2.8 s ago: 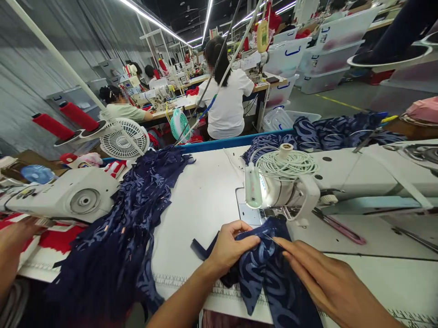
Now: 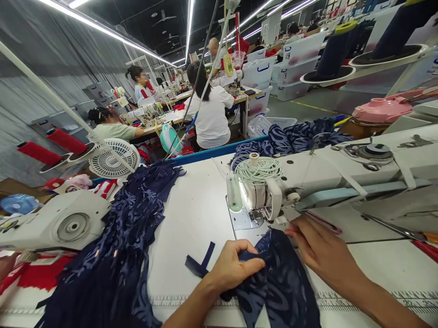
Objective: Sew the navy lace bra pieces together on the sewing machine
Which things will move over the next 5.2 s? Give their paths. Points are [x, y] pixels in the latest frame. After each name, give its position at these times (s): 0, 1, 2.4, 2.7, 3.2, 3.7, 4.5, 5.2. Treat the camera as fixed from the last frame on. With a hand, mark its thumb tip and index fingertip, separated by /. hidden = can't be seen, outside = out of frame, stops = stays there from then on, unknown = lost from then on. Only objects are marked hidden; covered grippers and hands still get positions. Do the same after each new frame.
navy lace bra: [272, 278] [269, 274] [264, 274] [264, 275] [265, 277] [265, 282] [273, 272] [273, 269]
awl with pink handle: hidden hidden [265, 251] hidden hidden hidden [279, 246] [272, 267]
left hand: [264, 263]/[256, 262] [262, 245]/[255, 247] [261, 243]/[255, 248] [263, 247]/[259, 250] [263, 249]/[258, 253] [264, 251]/[262, 254] [253, 261]/[257, 275] [252, 258]/[254, 277]

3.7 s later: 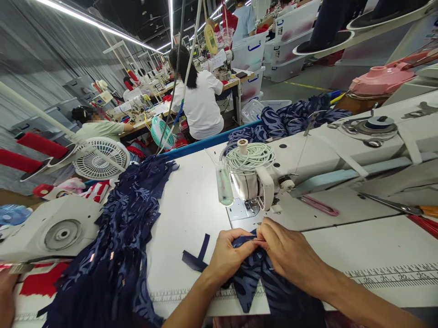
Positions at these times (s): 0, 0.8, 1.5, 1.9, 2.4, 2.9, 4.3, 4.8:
navy lace bra: [262, 272] [269, 262] [270, 258] [270, 259] [270, 258] [270, 258] [269, 265] [267, 273]
awl with pink handle: hidden [275, 234] [269, 255] [268, 255] [267, 254] [267, 252] hidden hidden
pink thread snips: [318, 205] [318, 205] [318, 205] [318, 205] [318, 205] [318, 205] [322, 207] [274, 247]
left hand: [260, 241]/[258, 244] [249, 252]/[254, 266] [248, 249]/[251, 267] [249, 250]/[252, 269] [250, 250]/[255, 262] [251, 251]/[256, 264] [245, 225]/[255, 230] [252, 236]/[262, 237]
right hand: [263, 233]/[264, 242] [278, 241]/[281, 254] [272, 258]/[292, 283] [274, 261]/[293, 284] [269, 256]/[287, 280] [270, 253]/[289, 276] [330, 211]/[321, 209] [279, 253]/[282, 257]

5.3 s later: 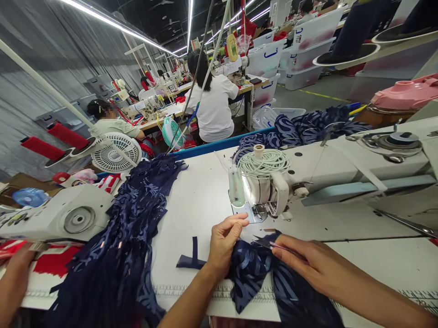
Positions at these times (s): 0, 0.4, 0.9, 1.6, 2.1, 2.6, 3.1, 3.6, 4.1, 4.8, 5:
navy lace bra: [267, 269] [266, 269] [280, 275] [270, 286] outside [290, 272] [269, 248] [273, 245] [270, 240] stops
pink thread snips: [275, 245] [314, 231] [357, 216] stops
left hand: [242, 221]/[250, 223] [224, 213]/[234, 215] [255, 236]/[255, 238] [321, 324]/[302, 319] unknown
right hand: [269, 248]/[280, 260] [290, 232]/[289, 229] [290, 247]/[279, 239] [279, 258]/[278, 259] unknown

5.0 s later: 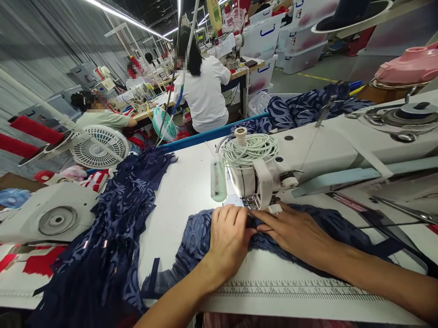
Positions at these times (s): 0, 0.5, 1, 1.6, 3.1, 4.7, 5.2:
awl with pink handle: hidden hidden hidden hidden hidden [316, 271] [283, 185]
left hand: [250, 226]/[250, 218] [248, 225]/[250, 223] [273, 256]/[269, 241] [289, 286]/[274, 245] [256, 245]/[262, 234] [255, 263]/[257, 243] [257, 262]/[257, 244]
right hand: [265, 223]/[252, 213] [261, 220]/[259, 225] [255, 216]/[255, 216] [255, 213]/[256, 214] [270, 239]/[257, 220] [299, 252]/[276, 246] unknown

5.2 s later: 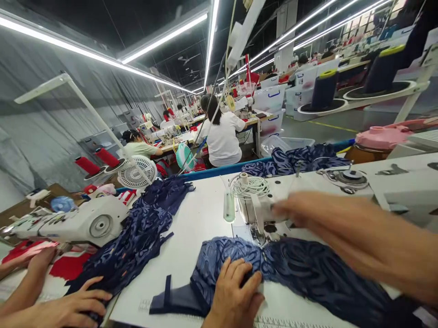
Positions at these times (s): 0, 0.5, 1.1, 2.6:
awl with pink handle: [278, 216] [245, 143] stops
left hand: [262, 292]/[262, 273] [260, 293]/[261, 274] [255, 269]/[265, 268] [251, 268]/[264, 254]

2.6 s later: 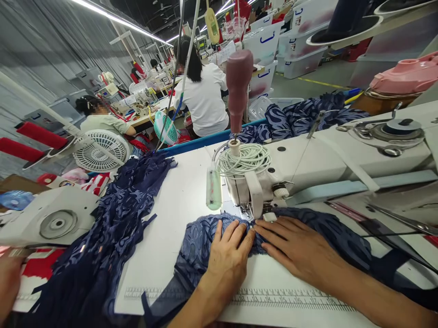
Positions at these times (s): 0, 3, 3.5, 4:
navy lace bra: [255, 239] hidden hidden outside
left hand: [241, 245]/[255, 229] [135, 299]/[122, 327] unknown

